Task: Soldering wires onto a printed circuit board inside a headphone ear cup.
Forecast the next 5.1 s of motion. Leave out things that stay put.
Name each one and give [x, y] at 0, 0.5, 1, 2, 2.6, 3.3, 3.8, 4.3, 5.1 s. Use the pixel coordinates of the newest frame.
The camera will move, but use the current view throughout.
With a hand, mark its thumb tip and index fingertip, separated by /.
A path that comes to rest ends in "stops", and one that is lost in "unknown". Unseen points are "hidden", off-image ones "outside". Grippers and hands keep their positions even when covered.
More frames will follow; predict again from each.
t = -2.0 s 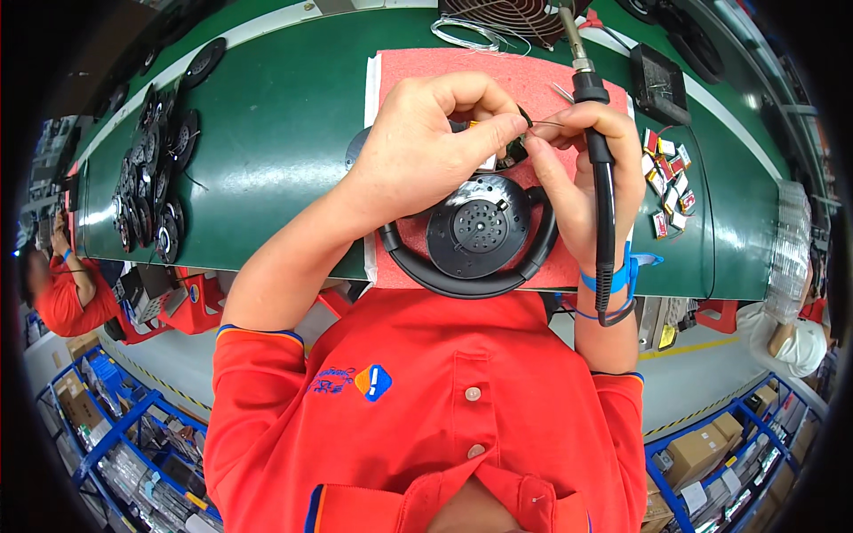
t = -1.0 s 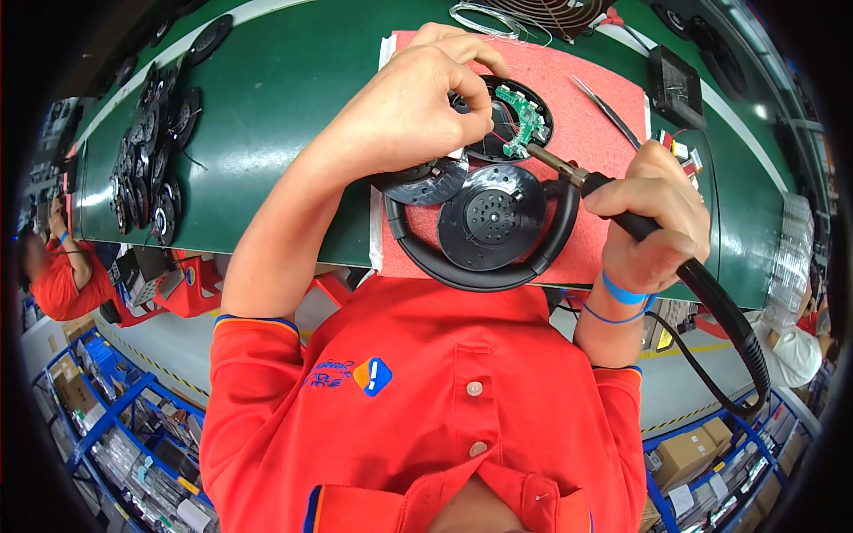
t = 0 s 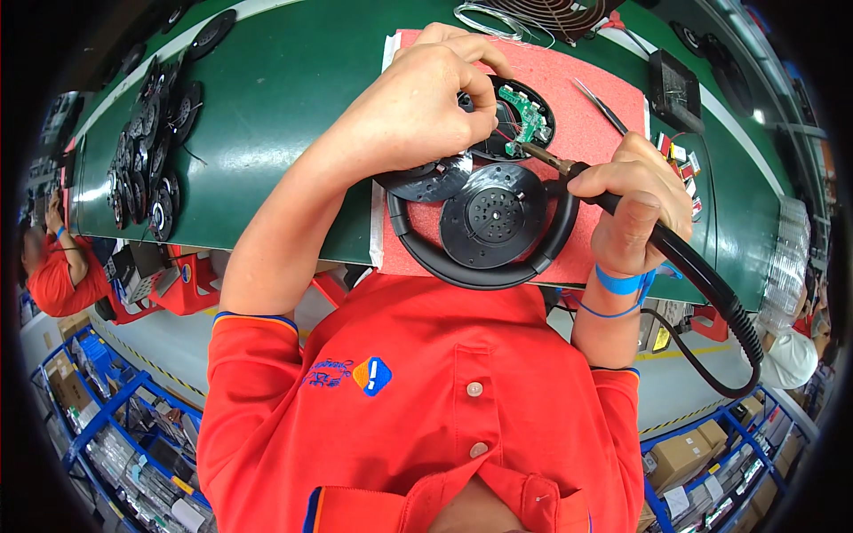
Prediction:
black-handled soldering iron: [617, 204] [638, 207] [621, 207] [612, 203] [648, 217] [613, 210] [613, 212] [677, 239] [723, 292]
black headphones with open ear cup: [489, 200] [489, 200] [489, 200] [489, 200] [489, 200] [489, 200] [489, 200] [489, 200] [704, 212]
round black speaker plate: [425, 171] [425, 171] [425, 171] [425, 171] [425, 171] [425, 171] [425, 171] [425, 171] [691, 146]
left hand: [482, 116]/[480, 111] [492, 125]/[494, 120] [487, 128]/[486, 124] [489, 126]/[485, 122] [489, 126]/[484, 123] [489, 128]/[482, 121] [492, 128]/[484, 121] [486, 124]/[479, 119] [686, 56]/[671, 38]
right hand: [625, 189]/[588, 185] [683, 217]/[607, 186] [629, 190]/[589, 186] [606, 181]/[580, 185] [667, 276]/[622, 196] [613, 207]/[582, 186] [610, 206]/[582, 185] [676, 328]/[647, 216] [676, 289]/[706, 308]

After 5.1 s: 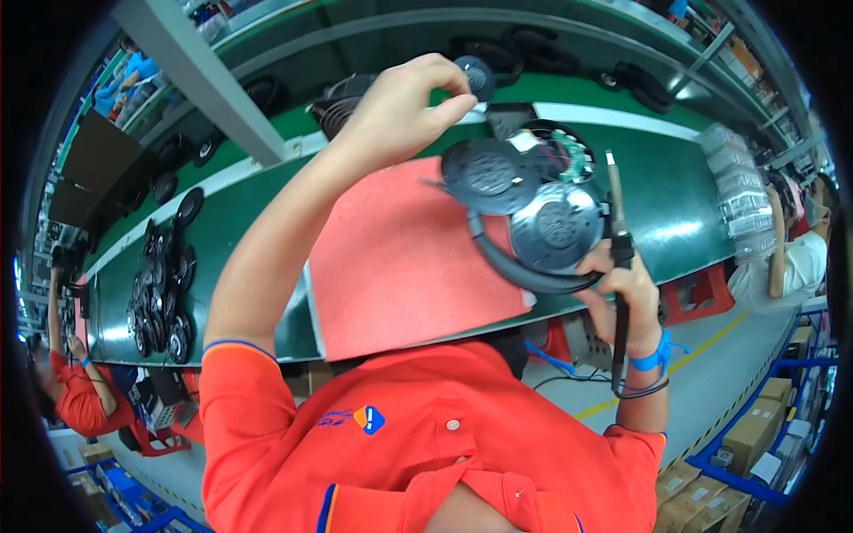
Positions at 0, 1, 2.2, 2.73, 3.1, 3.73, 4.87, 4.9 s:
black-handled soldering iron: [622, 264] [615, 94] [428, 243] [425, 246] [422, 219] [430, 201] [487, 197] [486, 197]
black headphones with open ear cup: [549, 213] [585, 74] hidden hidden hidden hidden hidden hidden
black headphones with open ear cup: hidden outside [388, 291] [385, 293] [374, 299] stops
left hand: [468, 105]/[460, 98] [522, 47]/[511, 19] [214, 272]/[217, 251] [226, 263]/[224, 263] [353, 257]/[351, 253] [377, 232]/[385, 229] [359, 216]/[365, 219] [359, 216]/[365, 220]
right hand: [579, 290]/[605, 289] [600, 85]/[604, 75] [415, 264]/[411, 253] [415, 257]/[405, 254] [394, 250]/[391, 229] [391, 232]/[400, 207] [480, 204]/[471, 190] [479, 205]/[470, 191]

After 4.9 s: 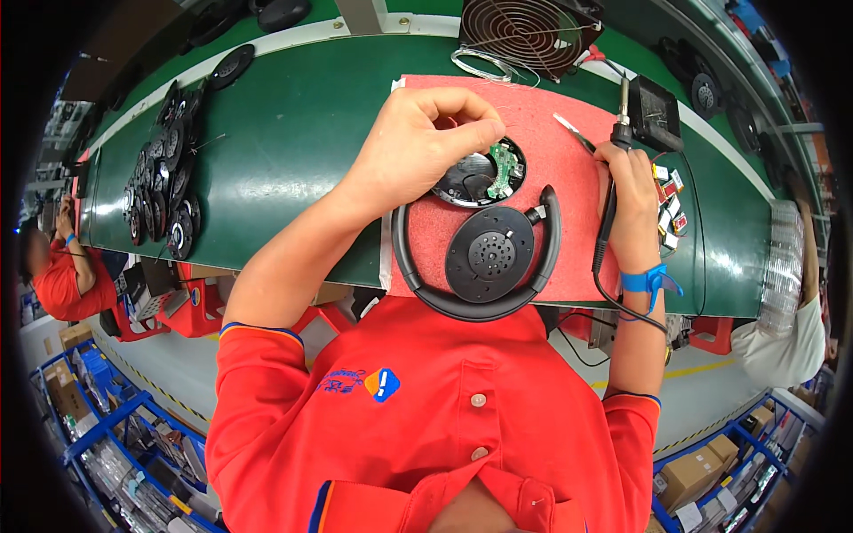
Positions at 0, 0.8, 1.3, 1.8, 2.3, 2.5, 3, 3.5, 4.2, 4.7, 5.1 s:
black-handled soldering iron: [616, 167] [597, 176] [589, 174] [590, 176] [589, 177] [589, 178] [587, 180] [586, 180] [589, 153] [569, 153] [550, 161]
metal tweezers with yellow end: [589, 144] [557, 158] [548, 155] [549, 157] [549, 157] [549, 157] [547, 159] [547, 159] [540, 132] [613, 156] [613, 156]
left hand: [496, 131]/[494, 137] [494, 122]/[497, 130] [492, 119]/[496, 129] [493, 121]/[496, 130] [492, 121]/[496, 131] [490, 119]/[493, 130] [487, 118]/[491, 128] [489, 124]/[491, 133] [473, 132]/[474, 128] [491, 143]/[487, 137] [489, 139]/[487, 131]
right hand: [603, 170]/[604, 154] [564, 173]/[571, 167] [555, 173]/[561, 167] [555, 173]/[560, 169] [557, 173]/[562, 169] [558, 174]/[561, 170] [551, 175]/[558, 172] [547, 175]/[557, 171] [553, 153]/[558, 154] [521, 153]/[541, 137] [518, 164]/[529, 151]

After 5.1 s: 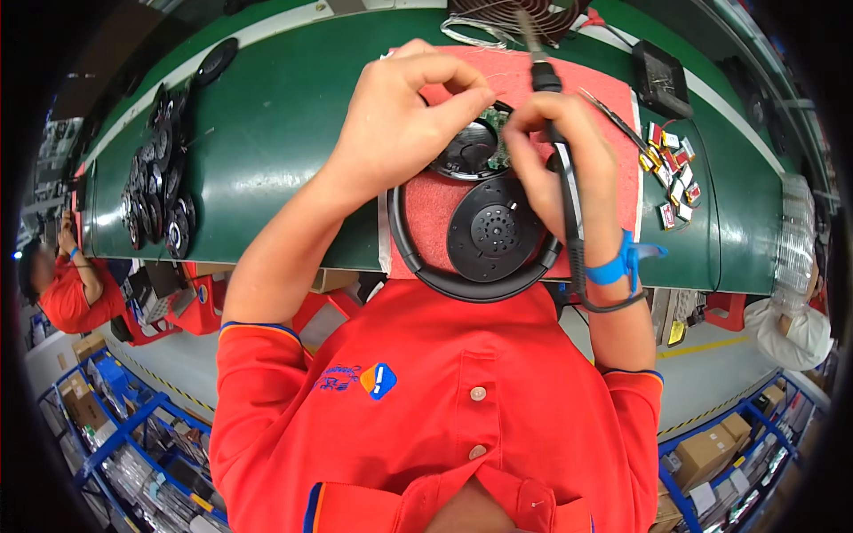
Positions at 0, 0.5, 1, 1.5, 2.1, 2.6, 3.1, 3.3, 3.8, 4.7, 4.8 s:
black-handled soldering iron: [554, 127] [593, 137] [534, 121] [645, 134] [601, 195] [591, 193] [592, 192] [602, 198] stops
left hand: [487, 106]/[485, 98] [484, 129]/[483, 126] [490, 113]/[487, 107] [484, 127]/[481, 122] [482, 125]/[476, 124] unknown
right hand: [520, 131]/[531, 116] [544, 140]/[554, 123] [495, 135]/[503, 113] [623, 148]/[617, 109] [602, 187]/[580, 194] [591, 173]/[570, 184] [591, 175]/[569, 182] [593, 176]/[575, 186] stops

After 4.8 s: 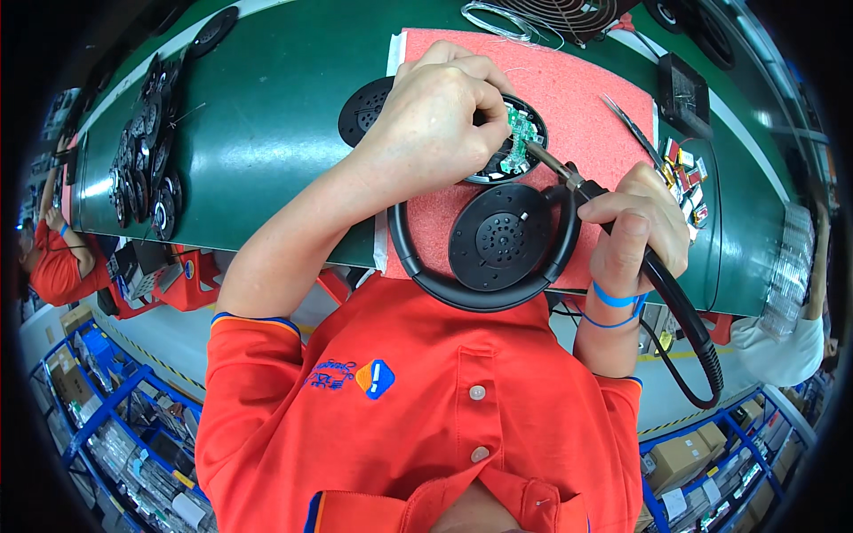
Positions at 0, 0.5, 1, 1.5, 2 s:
right hand: [612, 201]/[592, 209] [634, 210]/[606, 215] [617, 203]/[594, 211] [608, 202]/[586, 209] [601, 198]/[581, 205]

